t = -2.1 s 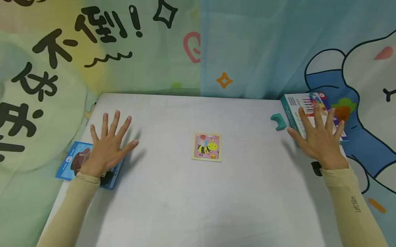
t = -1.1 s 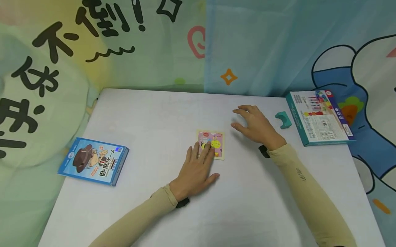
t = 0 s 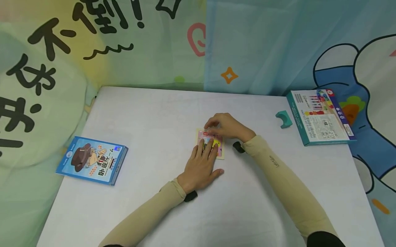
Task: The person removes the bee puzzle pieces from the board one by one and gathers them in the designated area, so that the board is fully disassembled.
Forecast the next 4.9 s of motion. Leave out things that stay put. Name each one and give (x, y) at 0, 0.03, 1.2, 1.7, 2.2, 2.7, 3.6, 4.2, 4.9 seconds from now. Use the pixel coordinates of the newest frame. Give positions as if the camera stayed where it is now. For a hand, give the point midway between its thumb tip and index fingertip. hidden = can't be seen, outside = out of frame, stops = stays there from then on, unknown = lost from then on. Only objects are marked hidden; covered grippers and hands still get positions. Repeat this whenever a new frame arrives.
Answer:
right hand: (212, 130) (211, 130) (206, 134) stops

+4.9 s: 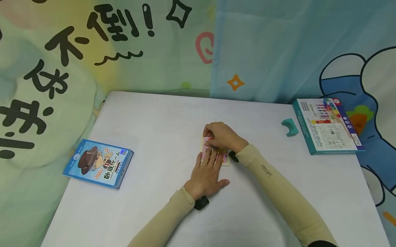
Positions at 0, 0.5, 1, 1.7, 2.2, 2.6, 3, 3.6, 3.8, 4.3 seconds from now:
pink corner puzzle piece: (207, 141) (207, 140) (207, 140) (213, 133) (225, 131) (233, 132) (238, 134) (244, 133) stops
right hand: (210, 140) (211, 139) (211, 140) (216, 131) (229, 129) (237, 131) (242, 133) (248, 132) stops

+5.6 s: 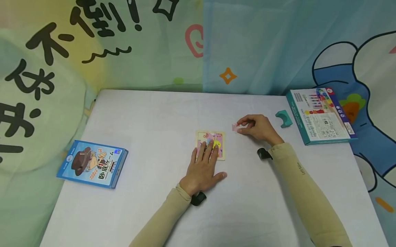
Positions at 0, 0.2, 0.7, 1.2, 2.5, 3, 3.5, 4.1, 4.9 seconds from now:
pink and red edge puzzle piece: (210, 136) (210, 136) (210, 136) (210, 136) (209, 135) (211, 130) (235, 117) (247, 122) (248, 127)
right hand: (241, 127) (242, 126) (228, 123) (214, 132) (213, 135) (218, 131) (240, 120) (253, 121) (255, 126)

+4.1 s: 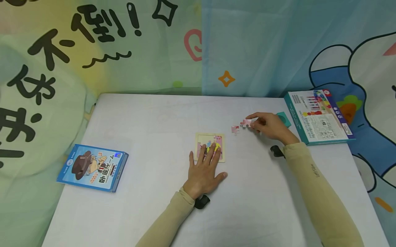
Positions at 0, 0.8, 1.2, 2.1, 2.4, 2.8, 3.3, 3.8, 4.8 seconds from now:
right hand: (252, 122) (254, 128) (253, 129) (253, 130) (251, 126) (229, 132) (220, 137) stops

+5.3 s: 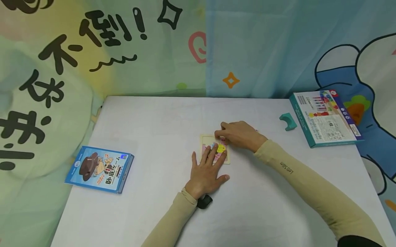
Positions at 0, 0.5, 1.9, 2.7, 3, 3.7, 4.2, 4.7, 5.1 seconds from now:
pink and yellow corner puzzle piece: (223, 140) (223, 140) (223, 140) (223, 140) (224, 140) (224, 142) (227, 141) (237, 136) (254, 125)
right hand: (225, 139) (227, 139) (226, 139) (228, 140) (227, 140) (227, 142) (230, 143) (240, 133) (259, 125)

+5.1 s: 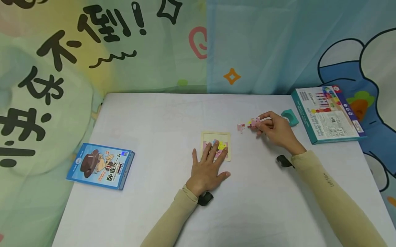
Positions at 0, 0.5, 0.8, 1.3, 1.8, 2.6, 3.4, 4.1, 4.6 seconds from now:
pink and yellow corner puzzle piece: (255, 121) (274, 123) (274, 126) (271, 130) stops
right hand: (260, 122) (276, 121) (276, 123) (272, 126) (272, 129) (270, 127) (236, 126) (216, 132) (214, 140)

